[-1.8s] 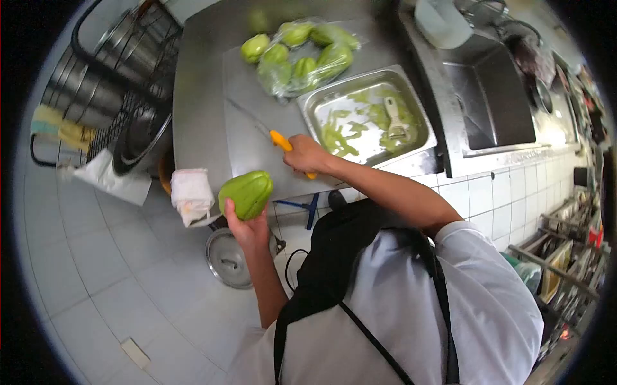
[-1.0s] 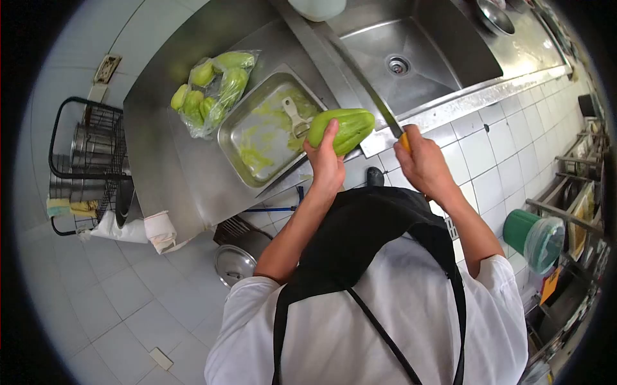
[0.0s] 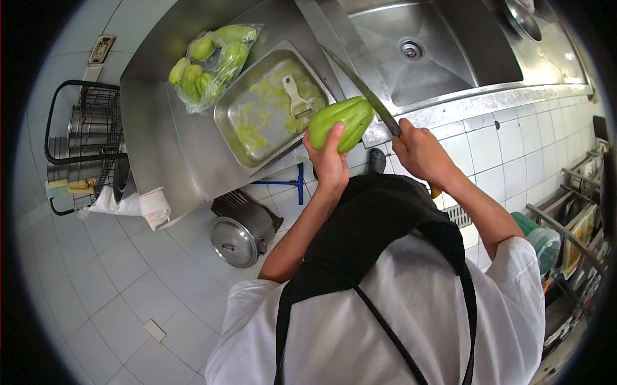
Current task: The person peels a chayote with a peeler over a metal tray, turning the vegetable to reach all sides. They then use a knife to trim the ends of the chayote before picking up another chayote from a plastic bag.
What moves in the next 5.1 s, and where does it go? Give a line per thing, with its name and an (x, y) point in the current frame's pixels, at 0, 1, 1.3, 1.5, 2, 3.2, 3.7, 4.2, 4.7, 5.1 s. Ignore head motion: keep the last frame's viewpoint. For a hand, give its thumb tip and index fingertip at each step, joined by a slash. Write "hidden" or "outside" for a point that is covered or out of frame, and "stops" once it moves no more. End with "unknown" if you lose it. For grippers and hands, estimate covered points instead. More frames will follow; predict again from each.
large green chayote: (341, 124) (336, 124) (322, 125) (278, 129) (229, 147) (191, 149) (180, 199) (182, 203) (199, 154) (246, 122)
orange-handled knife: (382, 112) (365, 96) (344, 92) (288, 93) (251, 110) (247, 106) (197, 143) (194, 132) stops
white vegetable peeler: (295, 96) (295, 96) (295, 96) (295, 96) (295, 96) (295, 96) (295, 96) (295, 96) (291, 81) (265, 75)
left hand: (339, 126)/(317, 121) (331, 125)/(313, 121) (313, 125)/(301, 121) (263, 132)/(272, 126) (222, 154)/(226, 140) (180, 154)/(201, 135) (174, 208)/(183, 189) (176, 208)/(188, 189) (189, 146)/(204, 132) (259, 113)/(234, 105)
right hand: (399, 140)/(405, 138) (379, 122)/(386, 116) (360, 115)/(367, 109) (311, 116)/(314, 105) (256, 128)/(261, 119) (234, 134)/(243, 126) (195, 167)/(193, 153) (206, 130)/(206, 126) (286, 89)/(292, 76) (262, 83)/(268, 68)

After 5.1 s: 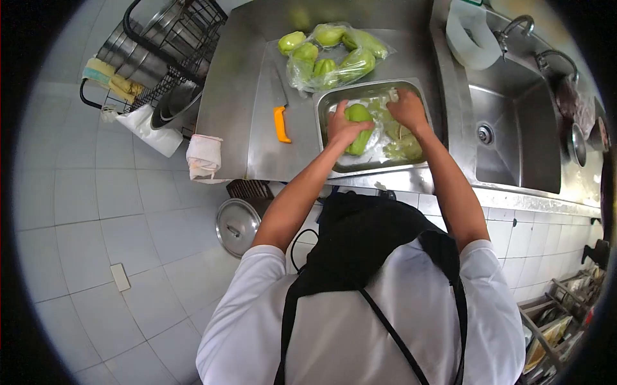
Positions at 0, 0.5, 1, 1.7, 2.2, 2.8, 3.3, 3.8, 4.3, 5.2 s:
large green chayote: (359, 128) (357, 124) (357, 124) (360, 114) (360, 116) (360, 119) (364, 126) (364, 126) (358, 135) (360, 128)
white vegetable peeler: (394, 98) (397, 100) (417, 93) (428, 105) (417, 113) (407, 112) (386, 112) (381, 113) (373, 100) (381, 109)
left hand: (372, 127)/(346, 105) (344, 113)/(341, 113) (382, 146)/(382, 144) (388, 129)/(382, 115) (378, 123)/(346, 101) (341, 103)/(362, 102) (342, 110)/(368, 108) (345, 111)/(371, 110) (339, 116)/(363, 114) (341, 113)/(363, 111)
right hand: (389, 104)/(396, 93) (394, 106)/(400, 94) (407, 96)/(420, 91) (424, 95)/(428, 91) (413, 107)/(414, 103) (408, 100)/(411, 98) (385, 102)/(387, 98) (381, 103)/(381, 100) (371, 90)/(374, 88) (383, 96)/(385, 94)

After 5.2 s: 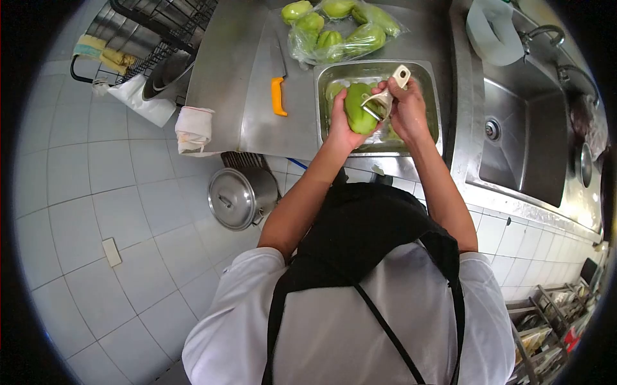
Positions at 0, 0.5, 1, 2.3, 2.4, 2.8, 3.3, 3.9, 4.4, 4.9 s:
large green chayote: (362, 108) (365, 117) (355, 122) (364, 117) (363, 122) (354, 118) (366, 113) (358, 120) (361, 112) (354, 119)
white vegetable peeler: (388, 91) (388, 84) (400, 79) (390, 79) (396, 73) (406, 68) (383, 86) (401, 69) (379, 88) (370, 84)
left hand: (343, 90)/(367, 90) (345, 95)/(371, 97) (337, 103)/(362, 106) (343, 97)/(371, 96) (341, 101)/(369, 101) (330, 98)/(359, 100) (342, 90)/(372, 90) (332, 98)/(364, 101) (336, 91)/(366, 90) (331, 99)/(359, 97)
right hand: (391, 78)/(393, 75) (388, 73)/(393, 68) (393, 78)/(404, 71) (385, 71)/(393, 64) (389, 67)/(398, 60) (396, 65)/(406, 57) (379, 78)/(385, 70) (393, 70)/(405, 60) (376, 80)/(381, 71) (364, 74)/(372, 69)

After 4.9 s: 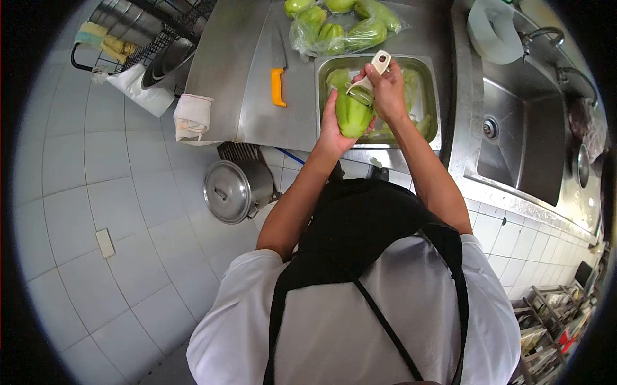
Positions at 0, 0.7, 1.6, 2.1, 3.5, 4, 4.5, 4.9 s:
large green chayote: (354, 110) (359, 104) (363, 101) (364, 114) (363, 106) (369, 114) (356, 106) (360, 101)
white vegetable peeler: (371, 75) (414, 62) (385, 86) (400, 63) (384, 87) (400, 65) (387, 78) (383, 86)
left hand: (332, 89)/(359, 88) (336, 85)/(360, 83) (344, 80)/(370, 79) (343, 93)/(364, 92) (340, 85)/(369, 85) (346, 93)/(373, 92) (332, 87)/(358, 82) (338, 84)/(366, 80)
right hand: (366, 65)/(373, 61) (408, 60)/(419, 51) (384, 70)/(387, 67) (392, 58)/(402, 52) (380, 72)/(386, 67) (394, 64)/(402, 59) (386, 62)/(392, 58) (382, 71)/(387, 67)

